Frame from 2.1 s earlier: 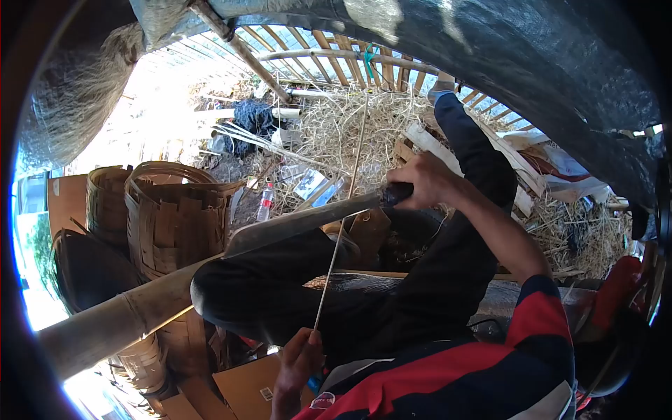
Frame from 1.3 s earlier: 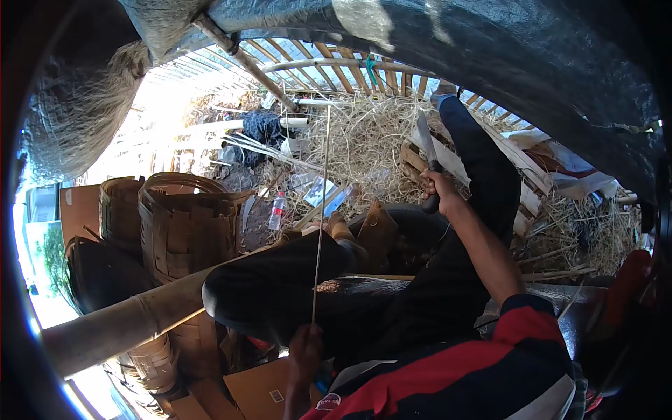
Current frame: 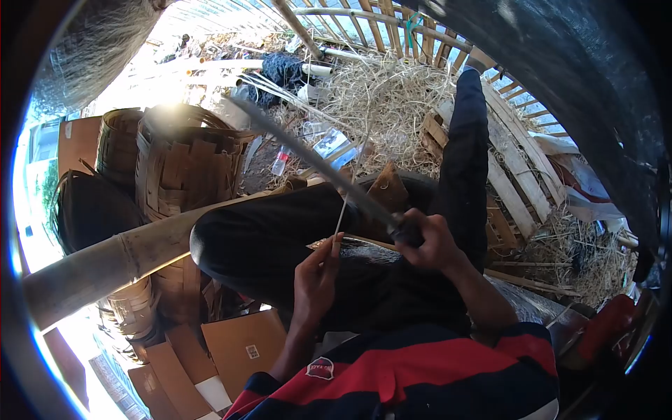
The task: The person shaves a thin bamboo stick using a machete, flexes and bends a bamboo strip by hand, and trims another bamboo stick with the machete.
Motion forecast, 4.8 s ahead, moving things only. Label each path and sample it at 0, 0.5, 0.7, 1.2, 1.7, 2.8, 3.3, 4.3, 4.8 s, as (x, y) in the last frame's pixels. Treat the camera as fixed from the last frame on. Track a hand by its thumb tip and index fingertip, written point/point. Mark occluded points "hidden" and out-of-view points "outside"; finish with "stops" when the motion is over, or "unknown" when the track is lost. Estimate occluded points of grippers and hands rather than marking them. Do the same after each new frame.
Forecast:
machete with black handle: (328, 171) (307, 246) (315, 226) (306, 253) (315, 234) (463, 83) (440, 98) (300, 250) (321, 254)
thin bamboo stick: (352, 184) (366, 188) (360, 188) (367, 193) (366, 189) (369, 170) (391, 204) (360, 177) (368, 183)
left hand: (335, 248)/(340, 235) (334, 262)/(338, 257) (329, 266)/(337, 259) (333, 268)/(343, 262) (331, 268)/(342, 262) (328, 283)/(339, 290) (341, 306)/(344, 313) (349, 261)/(356, 258) (344, 264)/(353, 270)
right hand: (394, 241)/(399, 225) (394, 248)/(390, 232) (409, 229)/(407, 216) (397, 254)/(394, 239) (410, 243)/(410, 228) (448, 146)/(458, 149) (405, 155)/(418, 161) (382, 269)/(384, 252) (397, 254)/(398, 237)

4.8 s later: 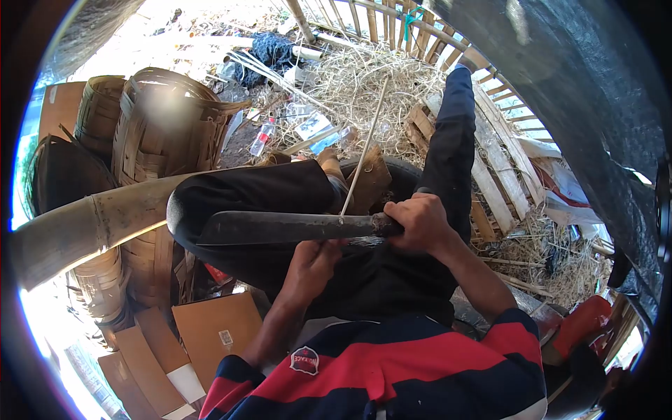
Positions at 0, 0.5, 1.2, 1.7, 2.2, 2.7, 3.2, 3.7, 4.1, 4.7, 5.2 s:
machete with black handle: (308, 228) (336, 176) (318, 188) (340, 164) (310, 164) (327, 179) (348, 148) (333, 181) (322, 201) (339, 175) (393, 89)
thin bamboo stick: (364, 154) (359, 162) (369, 172) (364, 187) (374, 176) (369, 179) (364, 184) (360, 177) (370, 172) (368, 179) (369, 173)
left hand: (334, 238)/(343, 245) (333, 241)/(342, 249) (337, 253)/(344, 261) (329, 266)/(336, 273) (340, 260)/(347, 262) (330, 266)/(336, 263) (326, 271)/(331, 266) (325, 262)/(330, 268) (332, 261)/(337, 270) stops
right hand: (387, 231)/(389, 214) (411, 205)/(418, 189) (400, 208)/(400, 190) (414, 185)/(412, 164) (397, 214)/(399, 193) (409, 204)/(414, 183) (421, 180)/(428, 166) (413, 200)/(416, 183) (405, 215)/(408, 199) (418, 201)/(420, 182) (429, 148)/(436, 139)

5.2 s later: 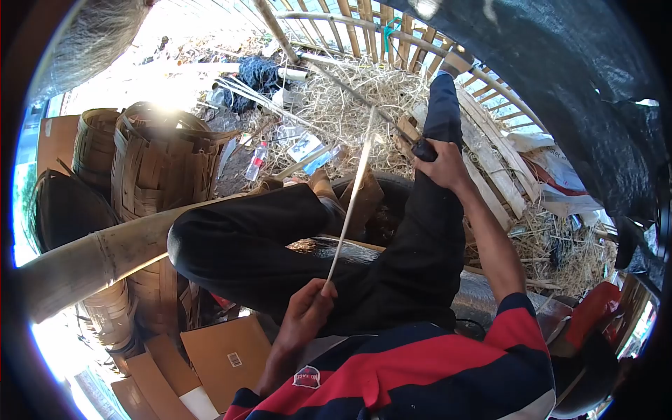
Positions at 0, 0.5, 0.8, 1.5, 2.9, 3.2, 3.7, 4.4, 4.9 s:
machete with black handle: (373, 107) (319, 180) (311, 238) (305, 243) (340, 190) (320, 211) (314, 219) (312, 220) (314, 214)
thin bamboo stick: (354, 194) (349, 188) (344, 193) (360, 196) (350, 211) (365, 213) (358, 215) (365, 218) (362, 223)
left hand: (327, 286)/(334, 293) (328, 275)/(335, 285) (321, 277)/(322, 275) (324, 275)/(323, 263) (313, 281)/(312, 271) (328, 279)/(326, 269) (321, 281)/(323, 271) (326, 281)/(327, 271) (325, 283)/(326, 275)
right hand: (414, 161)/(420, 152) (399, 221)/(400, 207) (389, 238)/(391, 219) (383, 249)/(389, 234) (406, 214)/(409, 198) (397, 232)/(400, 215) (390, 233)/(394, 218) (384, 238)/(389, 222) (388, 231)/(392, 216)

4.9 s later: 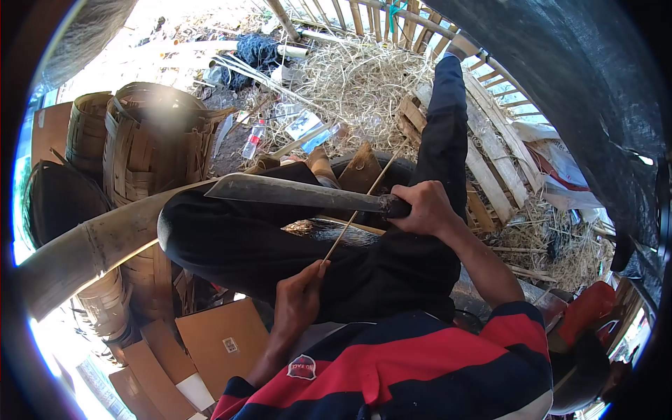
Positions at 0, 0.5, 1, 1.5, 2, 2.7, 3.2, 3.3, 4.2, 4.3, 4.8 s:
machete with black handle: (312, 195) (315, 197) (326, 173) (343, 133) (343, 130) (332, 176) (329, 171) (344, 145) (298, 200) (291, 228) (300, 234)
thin bamboo stick: (362, 206) (357, 206) (353, 206) (357, 205) (355, 211) (359, 204) (358, 203) (354, 204) (349, 180) stops
left hand: (323, 269)/(323, 261) (320, 270)/(322, 260) (316, 276)/(319, 268) (320, 273)/(322, 263) (317, 280)/(321, 273) (320, 276)/(324, 268) (319, 275)/(323, 267) (318, 277)/(322, 269) (316, 264)/(321, 281) (316, 262)/(321, 281) (316, 266)/(316, 284)
right hand: (390, 215)/(394, 200) (389, 208)/(395, 195) (398, 194)/(402, 179) (407, 188)/(413, 169) (410, 182)/(414, 163) (405, 206)/(409, 188) (407, 195)/(410, 176) (410, 183)/(414, 166) (383, 226)/(388, 206) (377, 238)/(381, 219) (385, 226)/(386, 209)

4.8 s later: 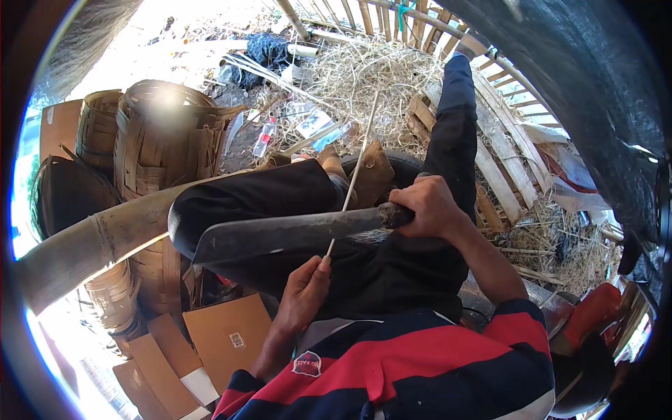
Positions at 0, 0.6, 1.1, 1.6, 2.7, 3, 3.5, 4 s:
machete with black handle: (310, 229) (356, 126) (296, 247) (298, 222) (311, 212) (322, 205) (328, 182) (356, 138)
thin bamboo stick: (355, 175) (339, 172) (352, 162) (358, 170) (366, 189) (359, 185) (375, 192) (368, 196)
left hand: (325, 261)/(325, 279) (321, 260)/(324, 279) (330, 256)/(333, 271) (330, 254)/(334, 260) (331, 260)/(330, 250) (325, 262)/(323, 253) (340, 255)/(337, 248) (328, 265)/(326, 258)
right hand: (395, 223)/(396, 205) (426, 177)/(431, 158) (380, 243)/(379, 223) (383, 234)/(388, 213) (394, 220)/(401, 203) (403, 211)/(409, 195) (405, 217)/(410, 199) (421, 193)/(427, 176)

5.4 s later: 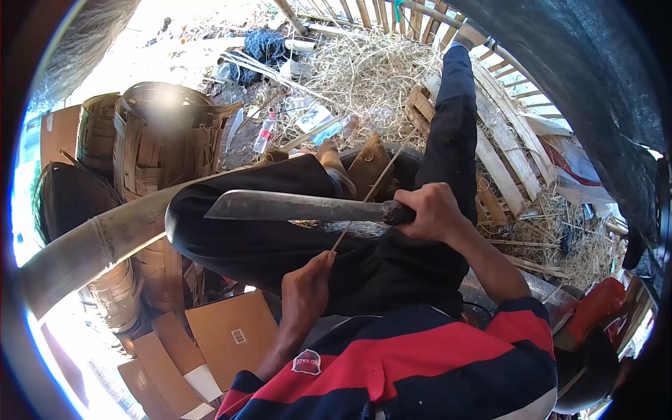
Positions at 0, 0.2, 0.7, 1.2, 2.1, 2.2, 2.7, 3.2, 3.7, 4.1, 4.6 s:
machete with black handle: (313, 208) (336, 176) (326, 178) (344, 142) (359, 136) (365, 123) (365, 121) (374, 117) (402, 99) (387, 94) (324, 192)
thin bamboo stick: (368, 197) (364, 195) (363, 195) (363, 193) (365, 197) (367, 200) (368, 198) (370, 199) (369, 201) (364, 187) (356, 187)
right hand: (394, 221)/(400, 206) (411, 201)/(418, 187) (404, 199)/(409, 182) (419, 180)/(424, 162) (423, 181)/(427, 163) (429, 170)/(435, 153) (431, 166)/(437, 149) (438, 164)/(443, 147) (449, 151)/(455, 137) (435, 171)/(440, 158) (401, 211)/(407, 195)

